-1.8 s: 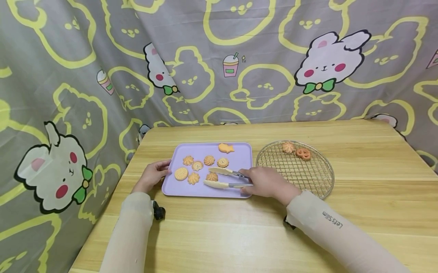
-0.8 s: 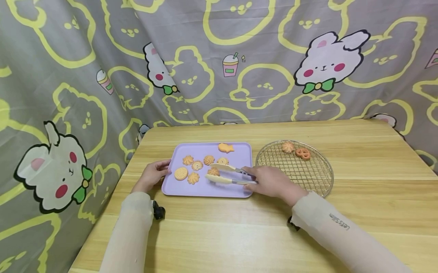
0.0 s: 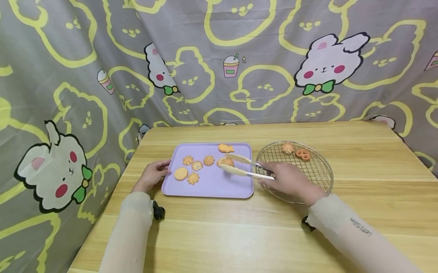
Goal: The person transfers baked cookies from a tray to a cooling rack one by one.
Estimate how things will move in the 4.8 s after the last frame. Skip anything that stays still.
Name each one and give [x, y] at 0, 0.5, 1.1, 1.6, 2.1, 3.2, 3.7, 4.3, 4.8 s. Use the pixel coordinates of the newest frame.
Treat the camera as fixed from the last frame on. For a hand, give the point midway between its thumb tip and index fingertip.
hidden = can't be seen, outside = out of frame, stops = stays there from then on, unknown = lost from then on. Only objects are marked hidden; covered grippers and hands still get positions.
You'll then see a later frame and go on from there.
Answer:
metal tongs with cream tips: [250, 168] [266, 164] [287, 161] [304, 161] [318, 163] [341, 169] [344, 174] stops
golden swirl cookie: [228, 163] [243, 157] [264, 153] [280, 151] [293, 153] [315, 156] [317, 161] stops
right hand: [259, 173] [277, 169] [299, 165] [317, 165] [329, 168] [352, 176] [357, 181] [358, 184] [354, 184]

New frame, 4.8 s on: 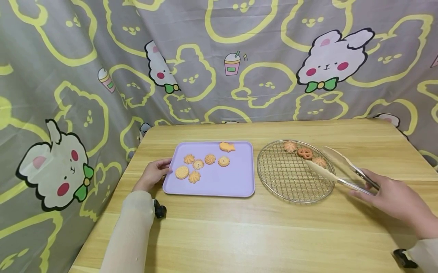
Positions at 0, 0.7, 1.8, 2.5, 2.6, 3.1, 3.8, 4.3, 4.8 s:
metal tongs with cream tips: [344, 173] [336, 163] [300, 152] [275, 152] [272, 152] [257, 157] [246, 164] [242, 167] [242, 167]
right hand: [357, 184] [346, 171] [310, 156] [280, 158] [278, 157] [264, 162] [254, 168] [251, 171] [250, 170]

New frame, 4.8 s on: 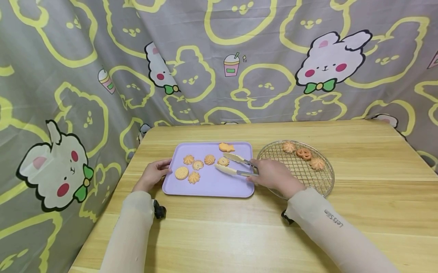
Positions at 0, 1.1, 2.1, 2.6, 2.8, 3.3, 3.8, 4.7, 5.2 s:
metal tongs with cream tips: [241, 168] [241, 166] [261, 158] [279, 157] [285, 158] [291, 160] [293, 161] [293, 160] [288, 157]
round cookie with dark specks: [223, 162] [223, 160] [241, 149] [258, 146] [264, 146] [270, 149] [273, 151] stops
right hand: [249, 170] [249, 171] [270, 162] [287, 162] [293, 163] [301, 165] [303, 167] [303, 165] [296, 163]

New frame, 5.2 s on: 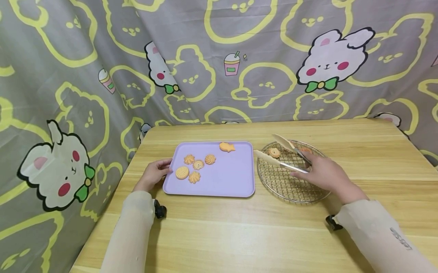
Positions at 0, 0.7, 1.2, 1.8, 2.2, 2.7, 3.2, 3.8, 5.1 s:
metal tongs with cream tips: [289, 157] [269, 154] [256, 158] [249, 159] [246, 159] stops
right hand: [297, 162] [277, 159] [264, 160] [257, 160] [254, 160] stops

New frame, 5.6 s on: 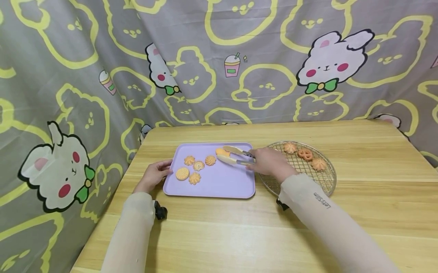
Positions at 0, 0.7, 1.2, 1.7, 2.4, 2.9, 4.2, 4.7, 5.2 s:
metal tongs with cream tips: [240, 158] [243, 156] [253, 152] [270, 150] [297, 153] [311, 160] [320, 170] [314, 167] [301, 161]
fish-shaped cookie: [222, 152] [226, 150] [233, 145] [250, 141] [272, 143] [285, 151] [292, 162] stops
right hand: [248, 160] [252, 158] [262, 155] [280, 154] [308, 157] [323, 165] [331, 174] [325, 171] [310, 164]

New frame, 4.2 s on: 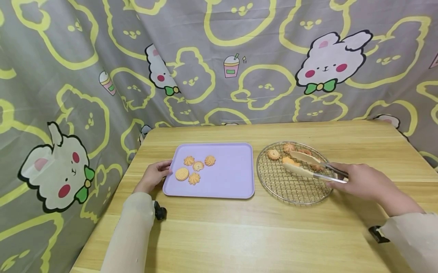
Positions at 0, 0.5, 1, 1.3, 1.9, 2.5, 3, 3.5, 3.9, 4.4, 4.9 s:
metal tongs with cream tips: [319, 170] [313, 167] [300, 162] [288, 156] [267, 153] [249, 156] [237, 159] [232, 163] stops
right hand: [329, 174] [323, 171] [309, 164] [296, 160] [273, 160] [256, 162] [245, 161] [239, 166] stops

